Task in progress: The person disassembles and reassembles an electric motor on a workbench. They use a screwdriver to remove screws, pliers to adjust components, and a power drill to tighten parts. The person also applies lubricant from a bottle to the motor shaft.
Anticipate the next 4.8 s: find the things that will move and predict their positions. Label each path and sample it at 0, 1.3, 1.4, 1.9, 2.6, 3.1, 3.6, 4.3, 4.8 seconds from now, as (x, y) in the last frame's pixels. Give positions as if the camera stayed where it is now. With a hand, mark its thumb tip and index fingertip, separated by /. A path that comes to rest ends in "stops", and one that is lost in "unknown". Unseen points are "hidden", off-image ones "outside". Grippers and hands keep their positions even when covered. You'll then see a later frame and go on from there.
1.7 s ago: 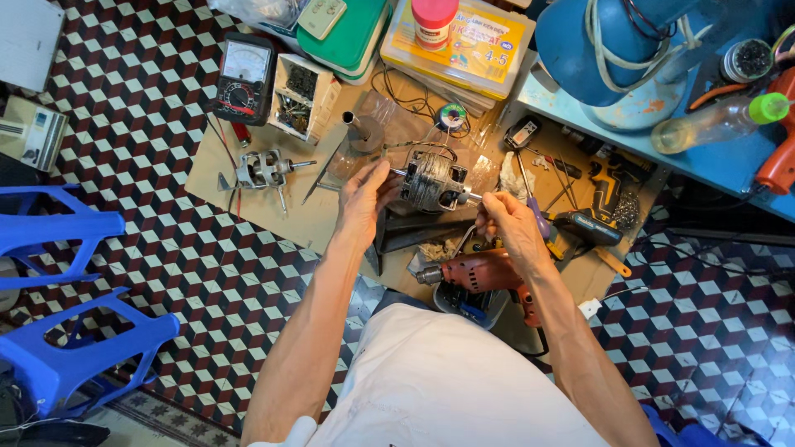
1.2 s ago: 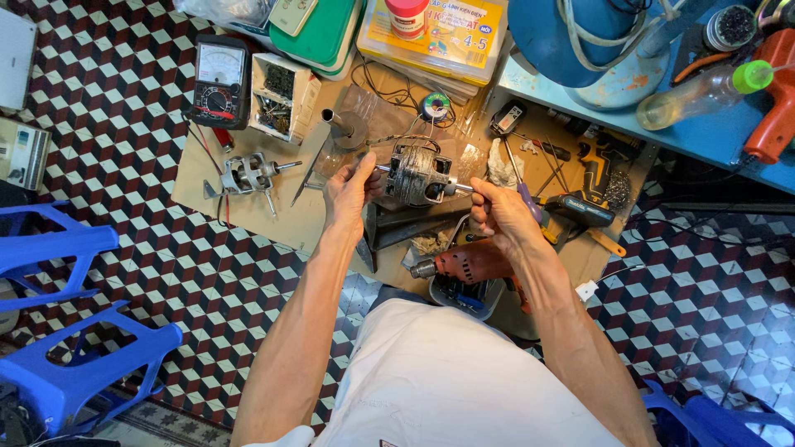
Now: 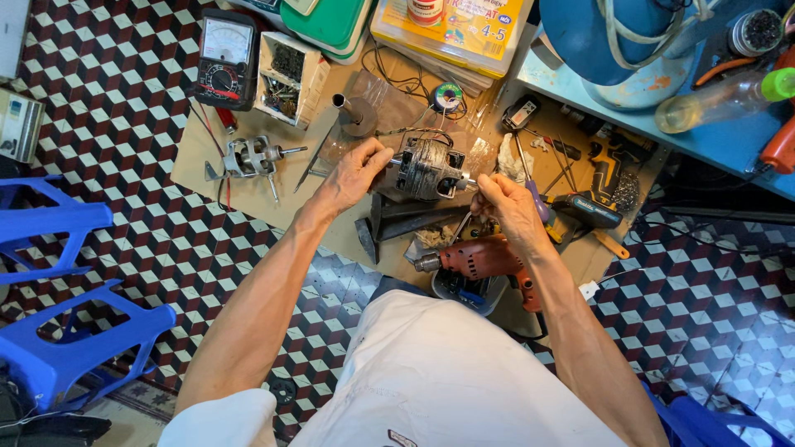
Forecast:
large grey electric fan motor: (427, 169) (459, 166) (461, 165) (458, 164) (462, 168) (459, 169) (461, 170) (464, 173) (458, 177)
left hand: (388, 153)/(383, 166) (431, 124)/(419, 149) (432, 124)/(422, 147) (430, 130)/(426, 140) (435, 128)/(424, 137) (433, 128)/(418, 148) (433, 135)/(422, 149) (448, 171)/(433, 140) (448, 203)/(470, 146)
right hand: (484, 178)/(479, 197) (509, 189)/(501, 209) (508, 194)/(497, 210) (507, 195)/(498, 213) (517, 202)/(499, 221) (517, 201)/(506, 227) (519, 204)/(502, 224) stops

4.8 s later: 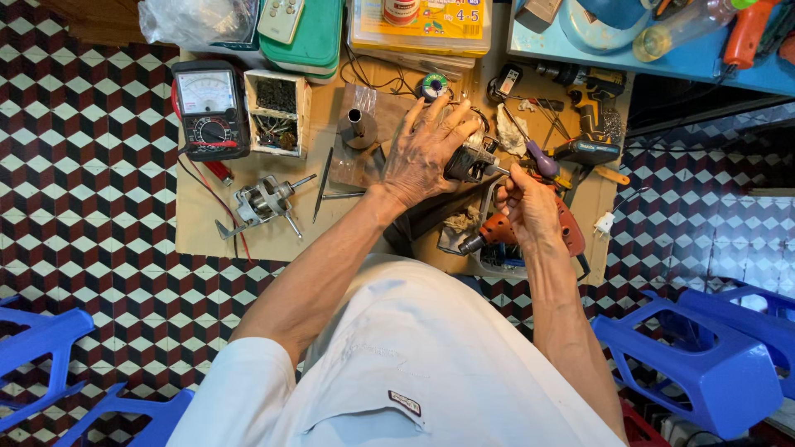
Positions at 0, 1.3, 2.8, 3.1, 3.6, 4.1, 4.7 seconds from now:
large grey electric fan motor: (462, 154) (472, 156) (470, 160) (465, 151) (449, 157) (422, 159) (447, 165)
red and black handled pliers: hidden (526, 180) (605, 148) (624, 221) (518, 110) (455, 117) (559, 174)
left hand: (461, 181)/(476, 119) (451, 193)/(493, 128) (447, 191)/(481, 132) (502, 198)/(509, 154) (462, 163)/(416, 173) (443, 155)/(395, 164) (488, 189)/(419, 127)
right hand: (516, 164)/(512, 182) (539, 165)/(546, 155) (630, 146)/(621, 141) (653, 199)/(632, 187) (507, 132)/(512, 128) (453, 133)/(460, 131) (537, 185)/(530, 174)

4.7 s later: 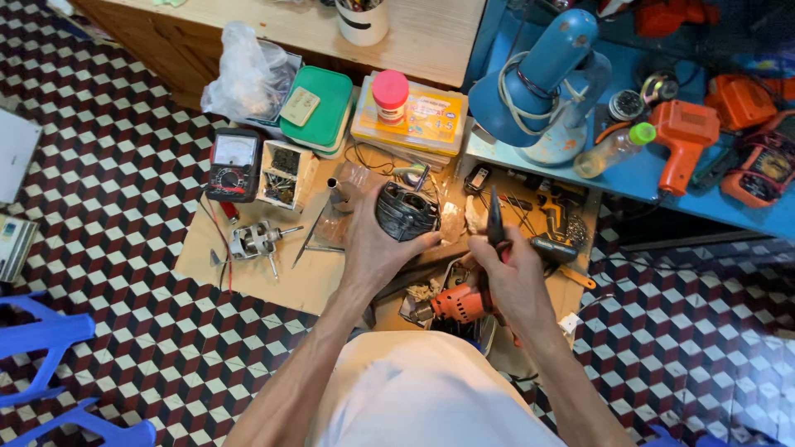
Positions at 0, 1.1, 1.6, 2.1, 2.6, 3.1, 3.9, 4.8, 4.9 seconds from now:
large grey electric fan motor: (405, 211) (396, 232) (394, 245) (411, 234) (392, 235) (404, 258) (402, 199) (405, 194) (410, 195)
red and black handled pliers: (496, 231) (569, 231) (475, 214) (474, 280) (509, 248) (477, 226) (487, 224) stops
left hand: (437, 235)/(387, 180) (354, 208)/(422, 220) (347, 213)/(412, 226) (354, 209)/(441, 216) (352, 206)/(436, 227) (362, 224)/(432, 251) (374, 202)/(402, 189) (389, 207)/(394, 191) (392, 208)/(394, 191)
right hand: (476, 237)/(477, 231) (530, 240)/(528, 229) (463, 240)/(457, 231) (452, 289)/(456, 262) (483, 260)/(493, 244) (472, 241)/(478, 242) (451, 263)/(456, 254) (467, 230)/(468, 255) (469, 228)/(471, 256)

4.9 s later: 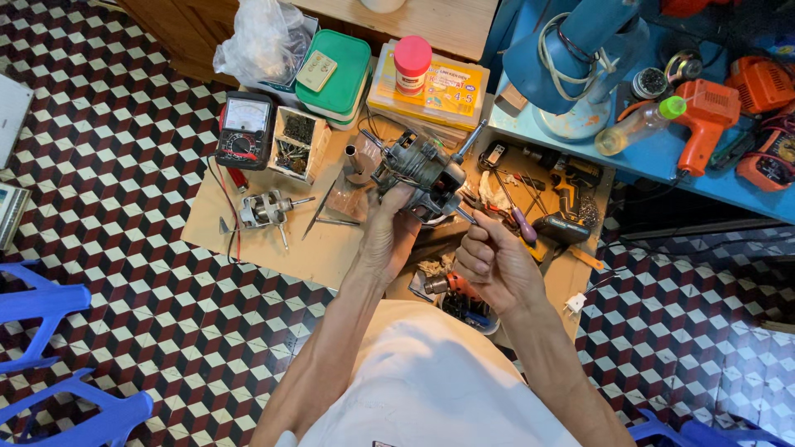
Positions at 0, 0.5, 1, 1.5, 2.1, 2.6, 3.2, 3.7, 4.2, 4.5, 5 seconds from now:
large grey electric fan motor: (422, 174) (423, 180) (422, 190) (426, 198) (412, 194) (441, 195) (404, 144) (432, 168) (451, 156) stops
left hand: (404, 187)/(404, 171) (409, 190)/(407, 170) (414, 196)/(418, 181) (411, 203)/(420, 188) (391, 185)/(403, 181) (430, 217)/(431, 192) (402, 165)/(385, 107) (421, 174)/(418, 163) (423, 147)/(430, 161) (426, 146)/(432, 158) (422, 146)/(431, 153)
right hand: (482, 208)/(484, 236) (493, 205)/(482, 232) (462, 231)/(465, 233) (471, 235)/(464, 257) (466, 222)/(475, 239) (504, 205)/(510, 238) (476, 167)/(463, 183) (493, 177)/(499, 204) (494, 170)/(509, 176) (504, 158)/(505, 180) (503, 151)/(494, 178)

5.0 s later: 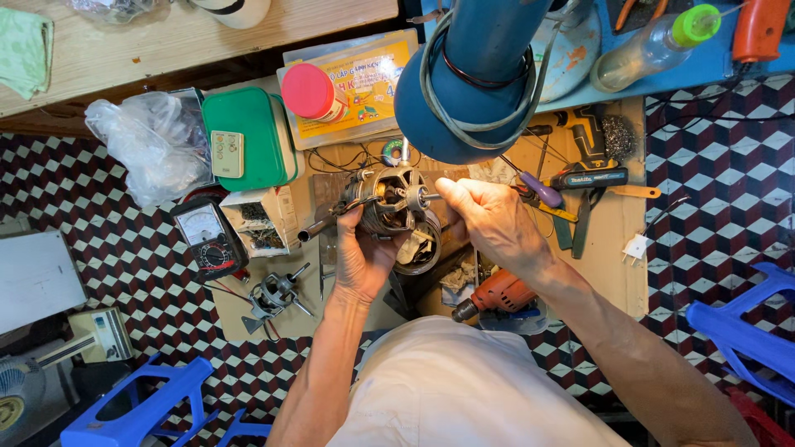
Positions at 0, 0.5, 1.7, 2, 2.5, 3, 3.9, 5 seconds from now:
left hand: (357, 208)/(375, 192) (358, 201)/(382, 190) (357, 189)/(397, 188) (362, 188)/(402, 190) (359, 189)/(405, 190) (357, 194)/(394, 187) (362, 198)/(389, 189) (366, 213)/(381, 201)
right hand: (444, 189)/(451, 217) (446, 199)/(465, 199) (436, 208)/(457, 214) (436, 203)/(457, 213) (436, 199)/(438, 192) (444, 203)/(441, 176) (449, 176)/(459, 215) (455, 182)/(456, 215)

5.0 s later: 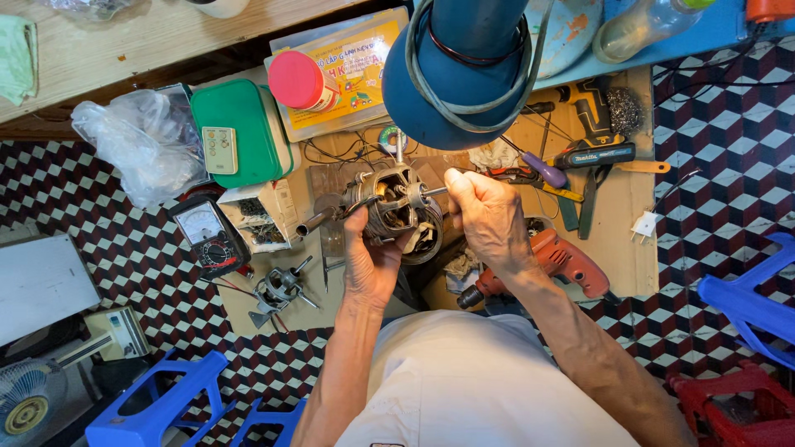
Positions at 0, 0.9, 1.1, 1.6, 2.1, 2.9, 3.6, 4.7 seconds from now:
large grey electric fan motor: (388, 202) (387, 203) (388, 204) (383, 214) (383, 219) (393, 216) (394, 223) (350, 282)
left hand: (360, 211)/(376, 195) (357, 219)/(373, 191) (355, 217)/(376, 192) (346, 219)/(374, 197) (375, 239)/(373, 217) (394, 244)/(378, 201) (384, 259)/(375, 197) (342, 294)/(339, 262)
right hand: (450, 175)/(453, 209) (448, 174)/(453, 216) (443, 177)/(449, 218) (427, 218)/(447, 221) (454, 207)/(452, 222) (464, 202)/(466, 229) (465, 213)/(484, 244) (403, 316)/(415, 334)

